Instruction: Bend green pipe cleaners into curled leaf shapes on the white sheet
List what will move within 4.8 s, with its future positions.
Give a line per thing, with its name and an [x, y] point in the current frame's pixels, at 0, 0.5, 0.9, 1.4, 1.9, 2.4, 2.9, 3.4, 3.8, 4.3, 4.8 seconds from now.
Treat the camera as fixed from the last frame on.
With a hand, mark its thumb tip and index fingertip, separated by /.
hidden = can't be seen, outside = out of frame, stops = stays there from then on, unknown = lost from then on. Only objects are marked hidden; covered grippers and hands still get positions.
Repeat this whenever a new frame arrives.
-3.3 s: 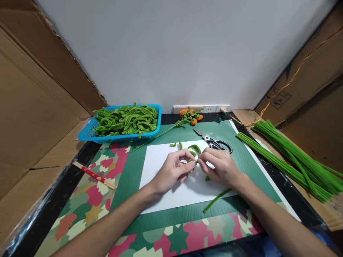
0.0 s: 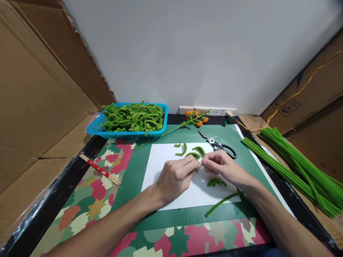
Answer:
left hand: [195, 168]/[200, 173] [195, 165]/[197, 169] [197, 166]/[197, 166] [202, 162]/[200, 167] [202, 163]/[199, 169] [201, 161]/[196, 169] [203, 164]/[196, 171] [202, 161]/[198, 165] [199, 157]/[196, 167] [202, 161]/[197, 164] [202, 163]/[195, 166]
right hand: [200, 163]/[210, 172] [199, 159]/[209, 172] [202, 161]/[205, 170] [203, 160]/[204, 167] [203, 160]/[204, 167] [203, 157]/[204, 163] [202, 158]/[203, 165] [202, 158]/[200, 161] [203, 156]/[200, 158] stops

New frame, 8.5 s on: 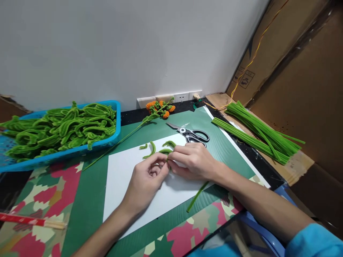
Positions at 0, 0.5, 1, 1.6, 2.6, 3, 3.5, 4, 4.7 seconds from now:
short green pipe cleaner piece: [167, 159] [168, 160] [165, 163] [156, 172] [156, 173] [162, 181] [168, 183] [169, 184] [167, 190]
left hand: [171, 163]/[170, 164] [172, 167]/[167, 175] [173, 167]/[167, 174] [171, 168]/[166, 177] [169, 165]/[171, 165] [176, 174]/[182, 173] [174, 177]/[181, 175] [173, 181]/[176, 180] [174, 183]/[173, 184]
right hand: [170, 160]/[173, 162] [172, 160]/[177, 168] [171, 161]/[175, 166] [171, 163]/[178, 171] [179, 148]/[184, 158] [183, 139]/[189, 151] [183, 141]/[188, 151] [185, 142]/[189, 152] [200, 177]/[189, 177]

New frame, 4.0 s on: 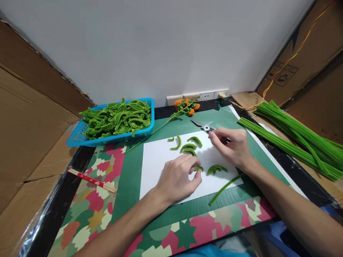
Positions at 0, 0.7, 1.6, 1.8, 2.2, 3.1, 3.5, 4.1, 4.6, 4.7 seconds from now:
curled green pipe cleaner leaf: [217, 168] [213, 168] [206, 145] stops
medium-length green pipe cleaner: [225, 187] [225, 187] [225, 187] [224, 188] [218, 179] [242, 161] stops
left hand: [196, 170]/[198, 170] [196, 172]/[196, 173] [194, 169]/[198, 171] [194, 166]/[197, 169] [194, 165]/[197, 170] [190, 165]/[192, 171] [189, 165]/[191, 170] [187, 166]/[191, 170] stops
right hand: [211, 134]/[214, 145] [222, 171]/[211, 169] [218, 177]/[213, 171] [230, 195]/[222, 185] [226, 179]/[223, 181] [253, 116]/[255, 123] [247, 127]/[246, 130] [248, 127]/[246, 130] [243, 126]/[243, 129] [242, 127]/[243, 130]

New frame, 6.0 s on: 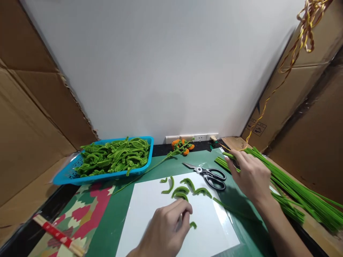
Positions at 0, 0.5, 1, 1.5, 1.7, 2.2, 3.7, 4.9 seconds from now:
long green pipe cleaner: [257, 178] [254, 168] [257, 179] [269, 183] [268, 175] [224, 179] [208, 162] [222, 174]
left hand: [189, 212]/[193, 220] [189, 204]/[194, 210] [190, 207]/[195, 213] [191, 208]/[196, 214] [191, 209]/[196, 215] [185, 190]/[185, 193] [190, 198]/[192, 193] [213, 224]/[218, 246]
right hand: [229, 158]/[230, 154] [222, 161]/[218, 159] [226, 166]/[223, 168] [232, 166]/[231, 166] [231, 159]/[229, 159] [195, 193]/[187, 184] [217, 165]/[204, 176] [219, 170]/[203, 188]

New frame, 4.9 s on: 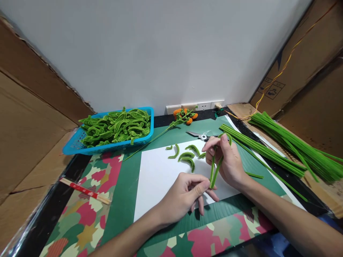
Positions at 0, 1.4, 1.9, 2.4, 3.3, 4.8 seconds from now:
long green pipe cleaner: [224, 137] [216, 142] [212, 152] [202, 149] [210, 156] [217, 159]
left hand: [213, 180]/[217, 194] [217, 188]/[216, 199] [215, 200]/[211, 208] [211, 184]/[212, 190] [219, 191]/[217, 200] [221, 189]/[218, 195]
right hand: [221, 133]/[204, 151] [207, 144]/[207, 164] [218, 133]/[195, 135] [206, 143]/[199, 151] [210, 141]/[205, 133] [211, 137]/[210, 136]

